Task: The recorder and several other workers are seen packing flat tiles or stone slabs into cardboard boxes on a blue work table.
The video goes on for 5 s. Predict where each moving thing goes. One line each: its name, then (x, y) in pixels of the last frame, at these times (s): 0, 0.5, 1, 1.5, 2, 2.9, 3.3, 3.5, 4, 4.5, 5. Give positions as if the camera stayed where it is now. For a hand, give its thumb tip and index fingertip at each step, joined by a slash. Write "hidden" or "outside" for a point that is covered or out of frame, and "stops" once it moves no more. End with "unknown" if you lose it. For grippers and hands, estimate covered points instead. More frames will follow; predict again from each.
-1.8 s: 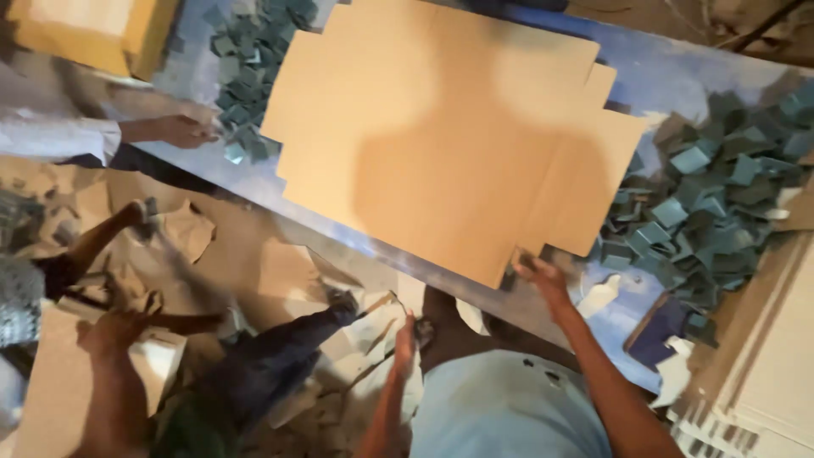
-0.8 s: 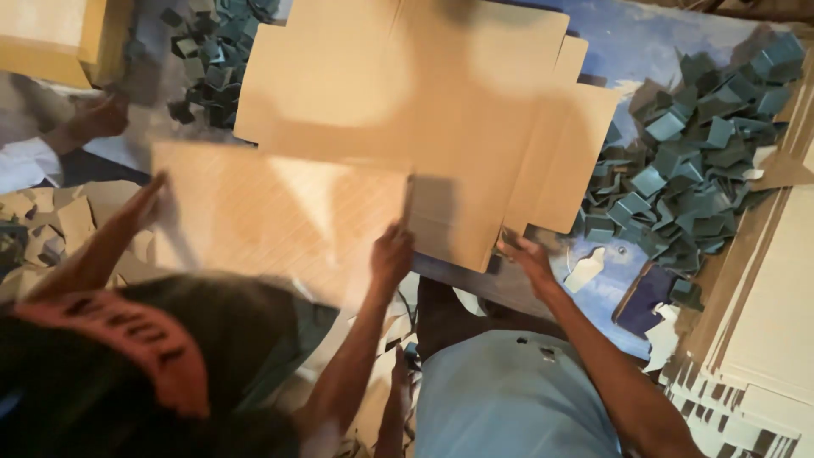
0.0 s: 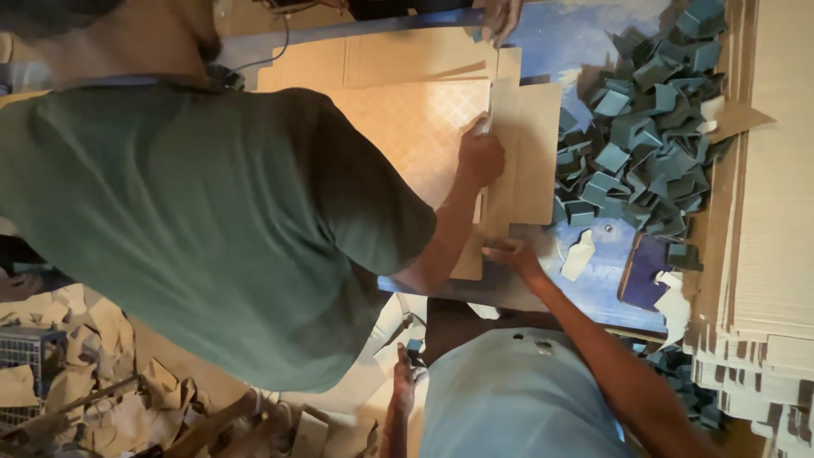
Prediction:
die-cut cardboard box blank: (426, 64) (426, 64) (426, 64) (426, 64) (426, 64) (326, 159) (350, 154) (345, 158) (353, 148) (368, 157) (371, 171)
dark green plastic corner protector: (493, 246) (498, 252) (511, 240) (536, 203) (536, 208) hidden hidden hidden hidden hidden hidden
dark green plastic corner protector: (415, 349) (406, 328) (418, 312) (298, 243) (285, 206) hidden hidden hidden hidden hidden hidden
left hand: (397, 347)/(416, 360) (390, 329)/(411, 324) (423, 310)/(422, 311) (293, 245)/(307, 244) (275, 198)/(286, 206) (307, 226)/(291, 208) (289, 212)/(299, 221) (291, 215)/(301, 235) (305, 206)/(307, 223) (301, 208)/(302, 224) (292, 256)/(313, 232)
right hand: (486, 252)/(489, 245) (488, 256)/(494, 247) (498, 242)/(510, 248) (526, 201)/(537, 215) (530, 207)/(537, 207) (522, 221)/(536, 191) (557, 204)/(553, 205) (552, 203)/(546, 217) (541, 206)/(536, 222) (548, 199)/(538, 213) (541, 201)/(533, 214)

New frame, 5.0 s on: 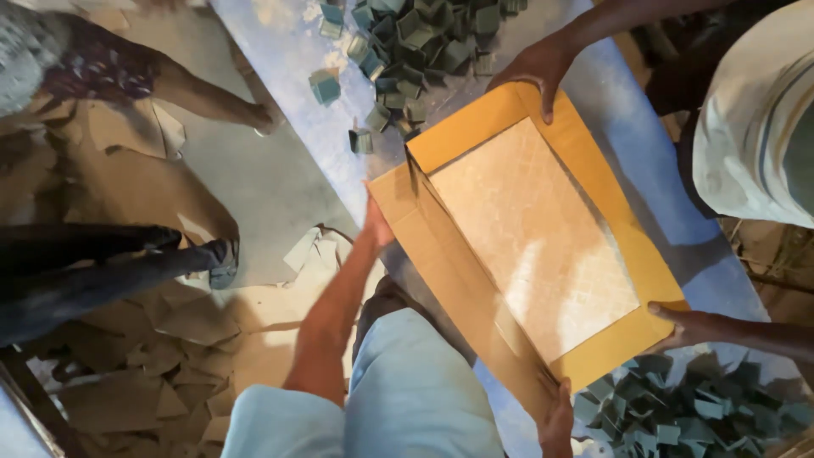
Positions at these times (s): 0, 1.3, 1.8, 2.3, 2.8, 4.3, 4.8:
die-cut cardboard box blank: (528, 248) (571, 212) (798, 164) hidden hidden hidden hidden
die-cut cardboard box blank: outside outside outside outside hidden (632, 340) outside
left hand: (370, 181)/(405, 182) (499, 225)/(460, 195) (518, 367)/(540, 344) (529, 390)/(538, 370) outside (451, 285)/(448, 284) (453, 393)/(450, 382)
right hand: (567, 386)/(545, 374) outside/(522, 437) outside outside unknown

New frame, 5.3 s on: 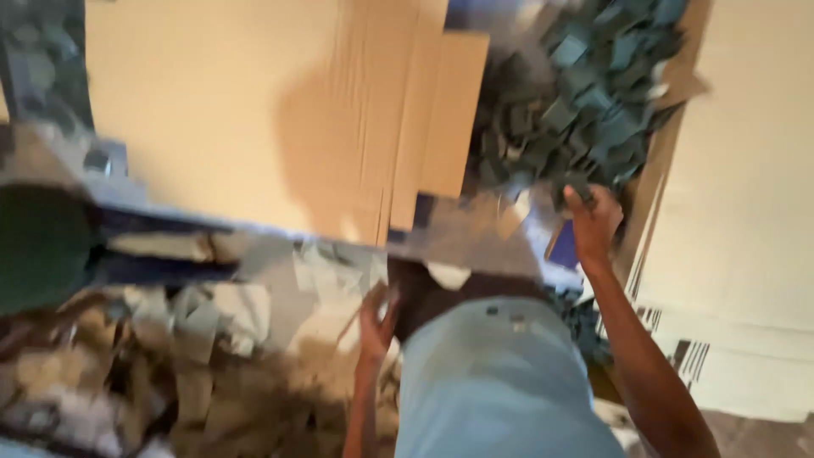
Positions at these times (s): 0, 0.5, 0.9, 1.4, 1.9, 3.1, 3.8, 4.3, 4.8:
dark green plastic corner protector: (574, 191) (519, 209) (510, 222) (526, 235) (504, 231) (440, 214) (502, 264) (469, 294) (462, 225)
dark green plastic corner protector: hidden (505, 213) (499, 223) (471, 245) (486, 242) (398, 218) (279, 231) (333, 211) (314, 300)
left hand: (396, 292)/(392, 280) (511, 235)/(492, 199) (504, 242)/(492, 198) (466, 251)/(462, 227) (476, 256)/(488, 250) (379, 224)/(404, 219) (265, 248)/(275, 242) (320, 212)/(336, 208) (299, 300)/(317, 287)
right hand: (564, 183)/(577, 185) (529, 206)/(539, 226) (513, 219)/(503, 236) (536, 234)/(545, 232) (509, 239)/(515, 225) (436, 233)/(432, 208) (490, 271)/(497, 258) (461, 303)/(470, 293) (460, 219)/(462, 212)

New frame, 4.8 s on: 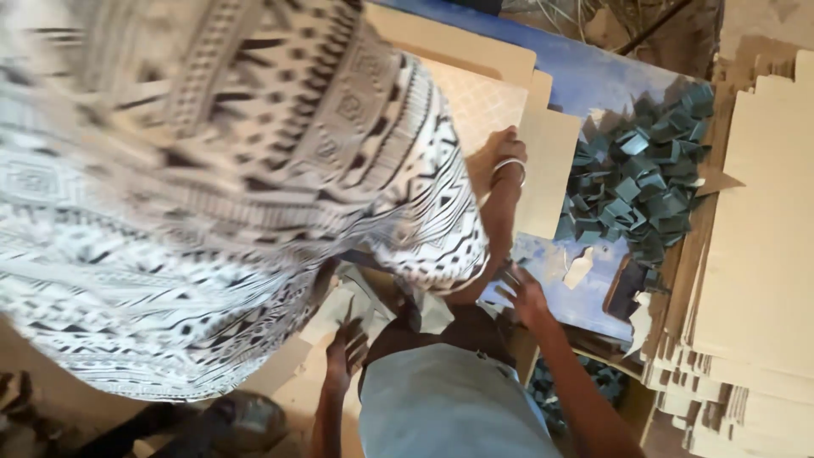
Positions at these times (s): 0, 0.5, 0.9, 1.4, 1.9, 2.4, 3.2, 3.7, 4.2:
die-cut cardboard box blank: (490, 70) (490, 70) (490, 70) (490, 70) (490, 70) (490, 70) (490, 70) (381, 99) (395, 104)
dark green plastic corner protector: (511, 274) (492, 285) (525, 327) (545, 328) (552, 294) (552, 198) (539, 224) (537, 220) hidden
dark green plastic corner protector: (352, 333) (333, 355) (387, 309) (479, 304) (463, 279) (312, 181) (287, 158) (275, 165) hidden
left hand: (339, 331)/(355, 321) (319, 350)/(336, 344) (377, 320)/(392, 311) (490, 314)/(480, 306) (466, 284)/(461, 282) (323, 184)/(319, 193) (285, 153)/(288, 157) (257, 158)/(250, 167) (279, 158)/(276, 158)
right hand: (516, 267)/(508, 263) (506, 272)/(495, 264) (544, 354)/(521, 331) (563, 354)/(550, 336) (550, 294)/(558, 301) (542, 192)/(539, 197) (538, 226)/(537, 222) (540, 225)/(549, 226) (544, 221)/(547, 222)

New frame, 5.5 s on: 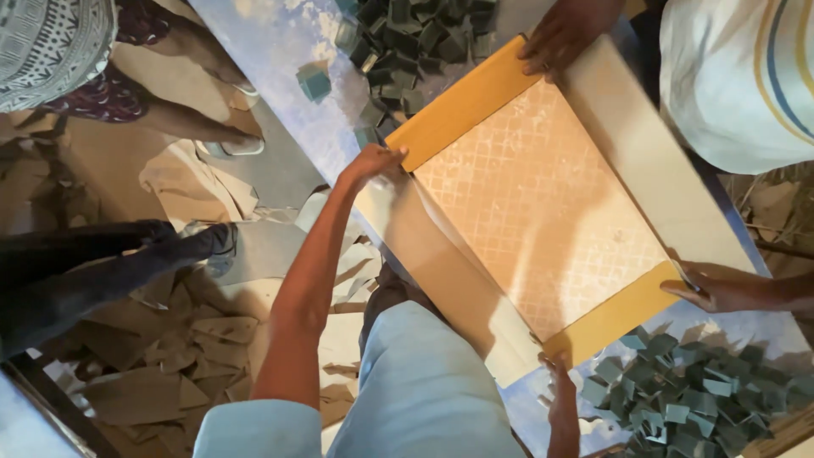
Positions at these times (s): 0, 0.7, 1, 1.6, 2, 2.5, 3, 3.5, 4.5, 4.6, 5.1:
die-cut cardboard box blank: (541, 210) (521, 221) (528, 222) (494, 221) (655, 150) (655, 150) hidden hidden hidden hidden hidden
die-cut cardboard box blank: outside outside outside outside outside outside outside outside (648, 335) (604, 280) (549, 198)
left hand: (405, 149)/(397, 169) (414, 156)/(400, 163) (396, 146)/(386, 138) (438, 278)/(464, 254) (535, 278)/(557, 257) (520, 446)/(522, 431) (490, 389)/(498, 371) (487, 379)/(489, 362) (513, 336)/(518, 313) (474, 304)/(476, 284) (442, 259)/(444, 243)
right hand: (562, 358)/(542, 358) (574, 357)/(554, 359) (562, 365)/(560, 371) (587, 371)/(585, 356) outside outside outside outside (518, 431)/(536, 391) (493, 416)/(501, 382) outside

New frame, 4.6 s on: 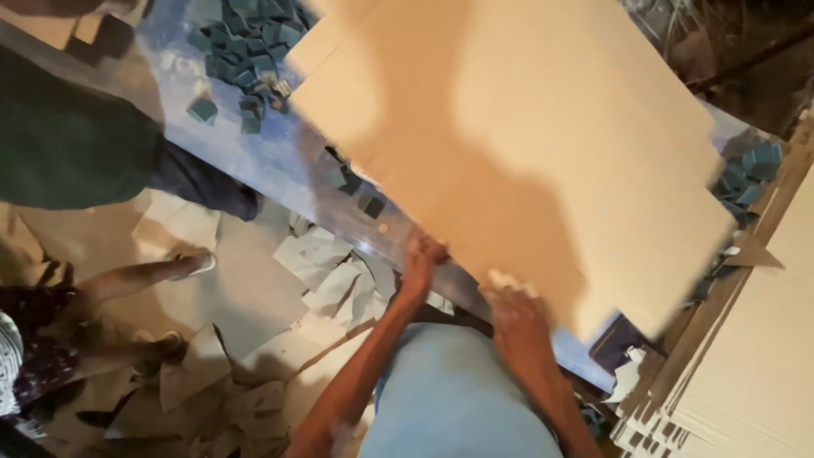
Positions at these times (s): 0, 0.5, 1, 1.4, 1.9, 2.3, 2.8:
die-cut cardboard box blank: (509, 146) (463, 123) (489, 127) (475, 117) (509, 138) stops
left hand: (444, 243)/(440, 227) (416, 230)/(412, 216) (415, 239)/(413, 226) (399, 227)/(403, 220) (406, 247)/(407, 240) (427, 276)/(426, 275) (468, 315)/(461, 310)
right hand: (498, 326)/(488, 291) (599, 393)/(580, 310) outside/(776, 344) outside outside (768, 322)/(781, 307) (656, 269)/(658, 268)

